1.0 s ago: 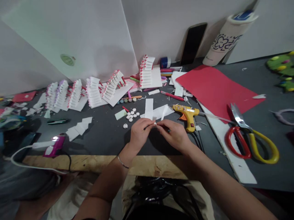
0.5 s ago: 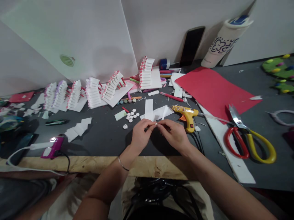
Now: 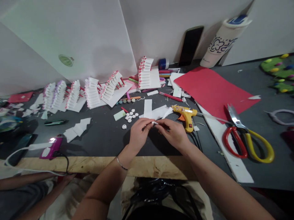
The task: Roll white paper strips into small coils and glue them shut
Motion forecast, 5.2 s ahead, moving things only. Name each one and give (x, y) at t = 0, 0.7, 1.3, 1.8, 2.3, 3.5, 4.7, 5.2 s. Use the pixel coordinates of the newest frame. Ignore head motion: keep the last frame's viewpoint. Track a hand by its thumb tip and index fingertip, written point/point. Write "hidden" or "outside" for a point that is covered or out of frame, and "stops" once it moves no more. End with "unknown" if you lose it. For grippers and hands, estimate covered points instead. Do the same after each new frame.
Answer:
left hand: (153, 124)/(156, 122) (154, 124)/(153, 123) (157, 127)/(150, 127) (154, 128)/(151, 129) (154, 126)/(158, 122) (154, 125)/(152, 124) (155, 125)/(157, 122) (155, 126)/(155, 124)

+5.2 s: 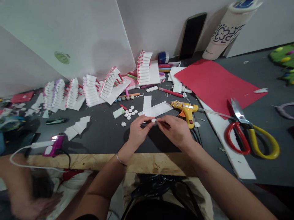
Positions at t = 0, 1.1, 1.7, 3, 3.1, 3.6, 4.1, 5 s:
left hand: (154, 123)/(154, 121) (155, 125)/(155, 120) (154, 123)/(155, 120) (156, 125)/(159, 121) (155, 125)/(158, 120) (154, 123)/(155, 119) (155, 123)/(156, 120) (160, 127)/(152, 126)

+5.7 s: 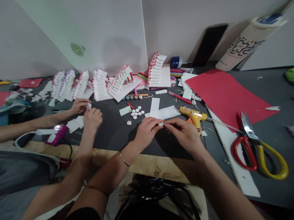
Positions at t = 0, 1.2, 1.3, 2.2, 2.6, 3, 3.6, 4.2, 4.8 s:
white paper strip coil: (161, 124) (160, 126) (160, 125) (155, 121) (152, 118) (151, 116) (152, 116) (147, 115) (150, 116)
yellow hot glue gun: (194, 117) (194, 117) (194, 117) (194, 117) (193, 117) (203, 114) (235, 111) (176, 130) (172, 134)
left hand: (163, 127)/(164, 123) (165, 128)/(165, 125) (165, 128)/(165, 125) (155, 121)/(157, 122) (151, 115)/(153, 117) (150, 115)/(151, 116) (151, 114)/(152, 115) (146, 113)/(147, 116) (148, 115)/(150, 116)
right hand: (165, 125)/(163, 126) (164, 127)/(162, 126) (164, 127)/(162, 126) (187, 124)/(191, 126) (188, 124)/(196, 125) (202, 121)/(201, 123) (218, 125)/(213, 122) (165, 134)/(166, 134) (162, 138)/(166, 140)

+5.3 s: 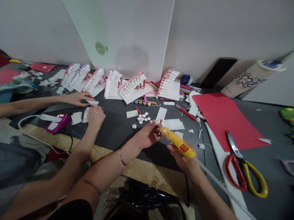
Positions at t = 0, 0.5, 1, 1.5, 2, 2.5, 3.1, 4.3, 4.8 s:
white paper strip coil: (158, 123) (157, 122) (157, 122) (159, 123) (163, 129) (166, 132) (167, 132) (166, 132) (169, 135)
yellow hot glue gun: (178, 144) (178, 143) (179, 144) (211, 131) (205, 137) stops
left hand: (156, 121)/(159, 122) (157, 118)/(162, 124) (156, 118)/(159, 122) (161, 122)/(161, 124) (168, 134)/(167, 128) (170, 137)/(171, 132) (172, 136)/(171, 133) (163, 128)/(164, 131) unknown
right hand: (166, 146)/(168, 145) (166, 145)/(168, 144) (168, 145)/(171, 148) (220, 129)/(200, 128) (216, 150)/(208, 144) (176, 138)/(175, 133) (174, 134)/(171, 136) (173, 136)/(168, 135) (173, 137)/(174, 139)

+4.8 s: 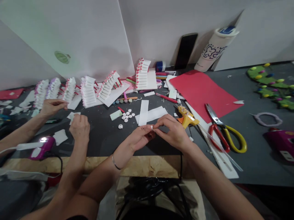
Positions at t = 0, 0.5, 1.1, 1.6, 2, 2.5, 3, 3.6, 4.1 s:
white paper strip coil: (152, 127) (151, 124) (146, 122) (143, 121) (147, 122) (147, 123) (128, 127) (130, 123) (130, 123)
white paper strip coil: (120, 126) (120, 126) (120, 126) (120, 126) (120, 126) (120, 126) (121, 127) (121, 129) (154, 126)
right hand: (155, 127)/(156, 130) (157, 126)/(153, 126) (154, 130)/(144, 124) (151, 133)/(143, 128) (163, 124)/(159, 128) (160, 122)/(158, 123) (166, 125)/(160, 125) (166, 124)/(160, 118) (153, 129)/(154, 127)

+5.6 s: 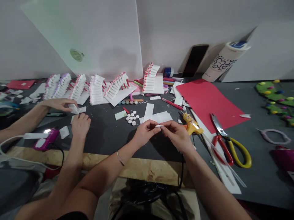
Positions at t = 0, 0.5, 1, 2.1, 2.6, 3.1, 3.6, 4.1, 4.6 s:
left hand: (161, 129)/(158, 127) (161, 126)/(156, 128) (160, 130)/(157, 129) (160, 134)/(161, 130) (162, 130)/(160, 129) (160, 131)/(162, 130) (160, 132)/(163, 123) (160, 131)/(164, 125) (159, 128)/(161, 127)
right hand: (161, 128)/(160, 128) (163, 126)/(161, 127) (167, 124)/(160, 123) (159, 131)/(161, 135) (161, 130)/(158, 133) (160, 130)/(160, 135) (162, 128)/(162, 134) stops

